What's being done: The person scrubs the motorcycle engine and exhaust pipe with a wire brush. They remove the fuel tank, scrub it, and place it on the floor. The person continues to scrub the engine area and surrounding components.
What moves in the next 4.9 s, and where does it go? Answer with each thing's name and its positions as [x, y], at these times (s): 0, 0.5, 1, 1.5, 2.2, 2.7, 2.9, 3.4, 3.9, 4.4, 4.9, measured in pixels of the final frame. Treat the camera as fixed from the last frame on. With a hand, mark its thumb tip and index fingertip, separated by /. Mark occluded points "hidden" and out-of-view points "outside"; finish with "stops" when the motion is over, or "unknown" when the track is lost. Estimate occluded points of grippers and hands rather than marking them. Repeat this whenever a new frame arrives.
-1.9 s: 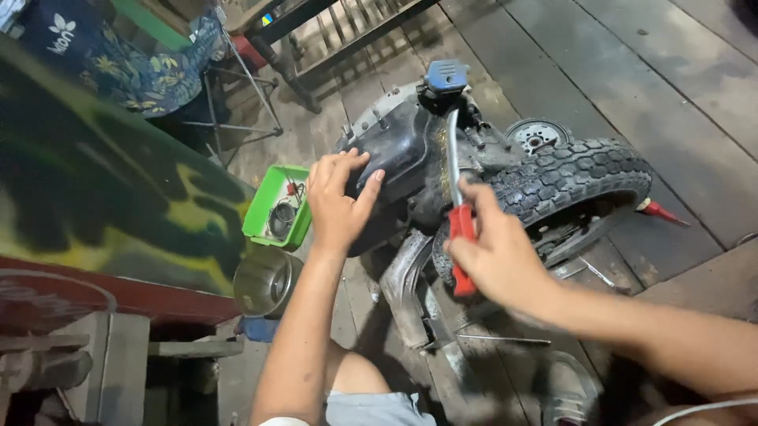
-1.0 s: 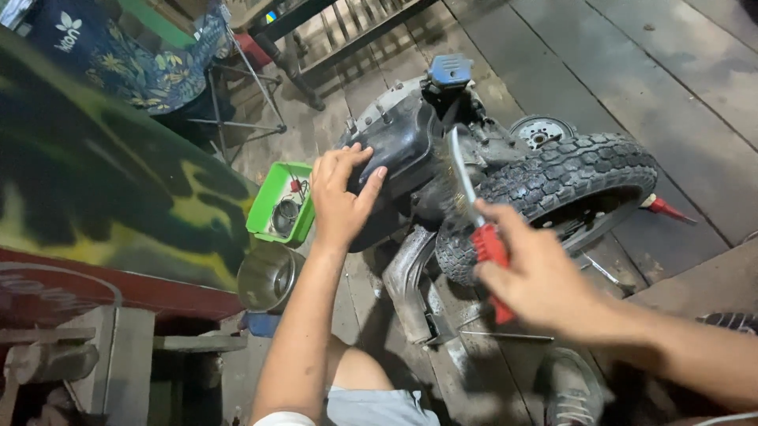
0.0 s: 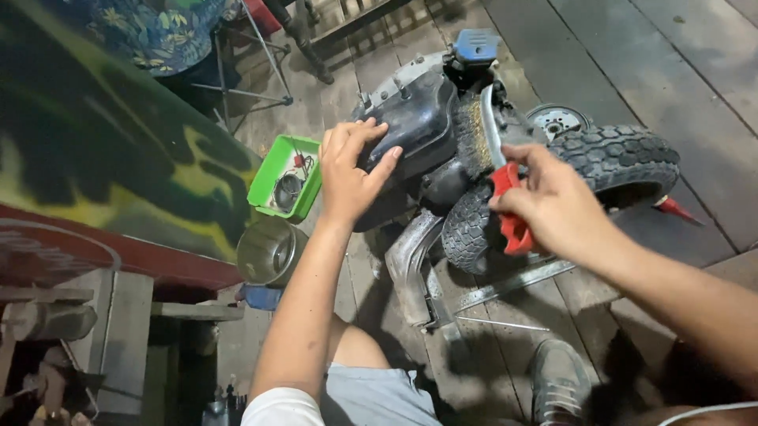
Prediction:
red-handled wire brush: [500, 166] [661, 85] [607, 100] [619, 106] [586, 106] [628, 106] [614, 110] [613, 115] [561, 135] [526, 137] [493, 162]
right hand: [495, 197]/[496, 155] [697, 106]/[678, 69] [607, 97]/[652, 111] [624, 103]/[656, 112] [588, 103]/[621, 107] [630, 104]/[654, 118] [616, 108]/[653, 116] [616, 112]/[677, 120] [570, 142]/[614, 124] [531, 148]/[567, 112] [500, 167]/[541, 141]

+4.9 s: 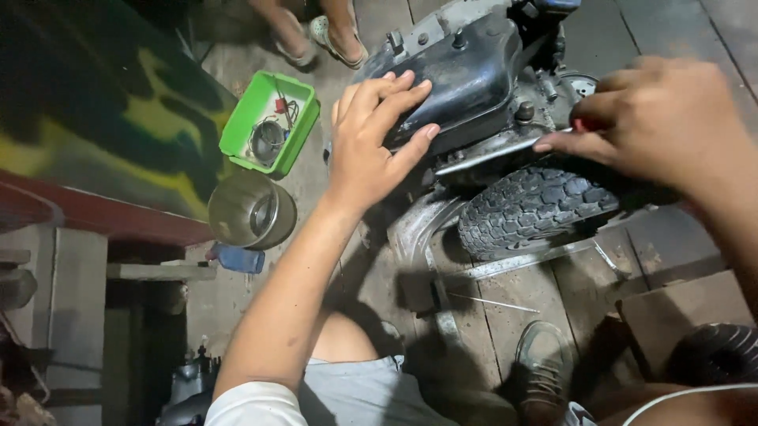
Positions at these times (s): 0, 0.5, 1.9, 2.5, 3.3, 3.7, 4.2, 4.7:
red-handled wire brush: [535, 143] [670, 94] [587, 141] [560, 141] [465, 252] [431, 249] [450, 261] [470, 244]
left hand: [433, 127]/[425, 90] [430, 129]/[425, 89] [439, 124]/[434, 88] [434, 125]/[428, 86] [433, 123]/[430, 88] [434, 124]/[425, 92] [416, 123]/[418, 94] [422, 132]/[400, 74]
right hand: [545, 151]/[598, 125] [649, 106]/[681, 90] [584, 161]/[633, 132] [568, 149]/[616, 135] [497, 288]/[483, 263] [435, 290]/[445, 250] [468, 298]/[464, 280] [463, 266]/[454, 266]

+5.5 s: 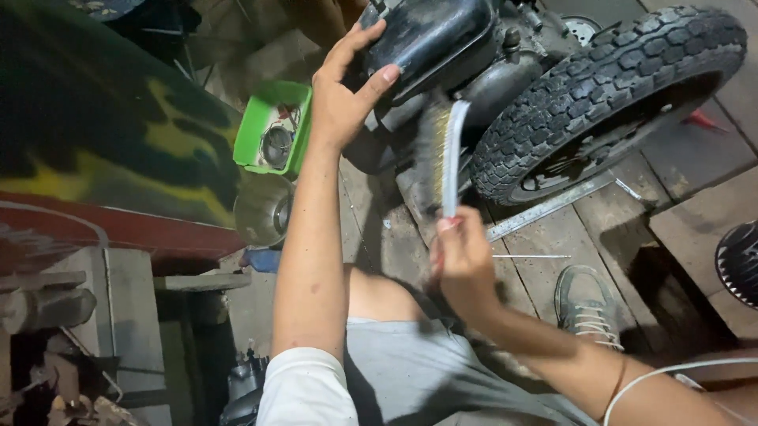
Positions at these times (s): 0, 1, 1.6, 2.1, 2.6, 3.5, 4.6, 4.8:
red-handled wire brush: [448, 204] [428, 190] [461, 162] [434, 181] [457, 170] [438, 172] [451, 155] [423, 180]
left hand: [395, 71]/[381, 28] [392, 78]/[377, 35] [391, 80]/[376, 36] [389, 81]/[375, 39] stops
right hand: [447, 221]/[439, 219] [427, 210]/[425, 205] [440, 190]/[443, 185] [426, 206]/[428, 194] [437, 189]/[443, 183] [426, 183]/[418, 198] [431, 167]/[423, 175] [410, 190]/[406, 199]

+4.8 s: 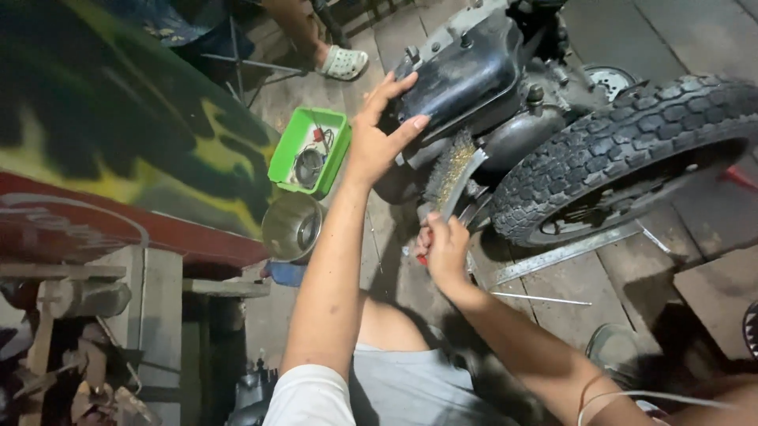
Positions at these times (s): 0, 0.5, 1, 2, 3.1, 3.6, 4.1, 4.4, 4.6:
red-handled wire brush: [449, 206] [463, 196] [483, 177] [446, 206] [455, 197] [447, 203] [474, 185] [444, 207] [485, 178]
left hand: [425, 118]/[414, 78] [428, 117]/[415, 77] [430, 117]/[415, 77] [432, 114]/[420, 77] [431, 115]/[420, 74] [430, 115]/[419, 74] [431, 114]/[420, 73] [447, 129]/[420, 74] [445, 126]/[418, 74]
right hand: [436, 214]/[431, 222] [448, 202]/[437, 211] [454, 189]/[442, 204] [433, 213]/[421, 229] [439, 207]/[425, 222] [435, 212]/[423, 226] [456, 193]/[441, 207] [432, 215]/[421, 232] [460, 190]/[444, 206]

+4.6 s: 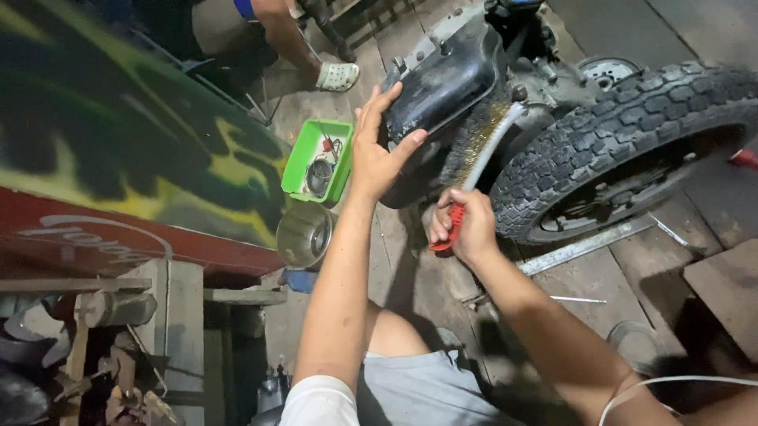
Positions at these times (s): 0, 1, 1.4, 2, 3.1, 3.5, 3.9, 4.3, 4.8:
red-handled wire brush: [471, 181] [442, 203] [457, 191] [467, 184] [525, 168] [746, 181] outside hidden hidden
left hand: [425, 134]/[396, 88] [427, 135]/[396, 93] [420, 139]/[392, 98] [421, 137]/[397, 97] [517, 138]/[527, 61] [710, 155]/outside outside unknown
right hand: [448, 194]/[434, 210] [430, 212]/[418, 230] [437, 203]/[427, 220] [448, 201]/[443, 213] [501, 185]/[497, 201] [692, 188]/[657, 199] outside unknown

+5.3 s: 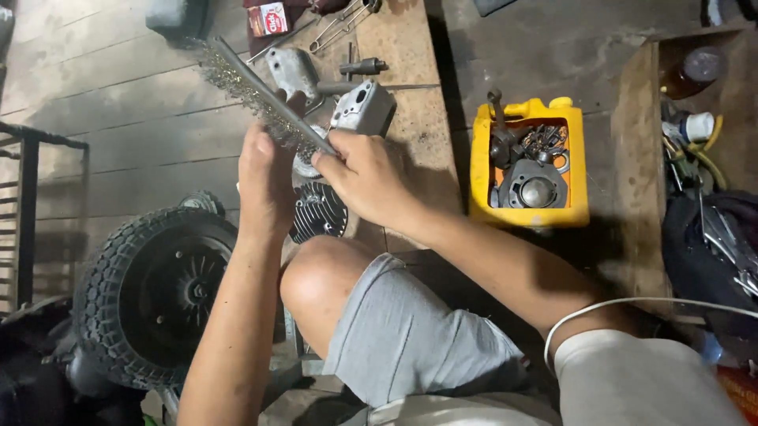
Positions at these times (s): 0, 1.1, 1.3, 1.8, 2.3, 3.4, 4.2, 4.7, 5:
red-handled wire brush: [317, 142] [290, 138] [290, 138] [249, 152] [160, 254] outside [56, 413] [56, 392] [50, 403]
left hand: [267, 133]/[285, 88] [301, 135]/[292, 135] [300, 140]/[287, 115] [256, 148]/[252, 137] [155, 249]/[159, 232] outside outside outside outside
right hand: [319, 158]/[333, 176] [308, 144]/[311, 168] [312, 157]/[311, 176] [274, 170]/[277, 183] [286, 206]/[281, 195] outside [50, 418]/[76, 407] [54, 409]/[74, 399] [51, 417]/[70, 412]

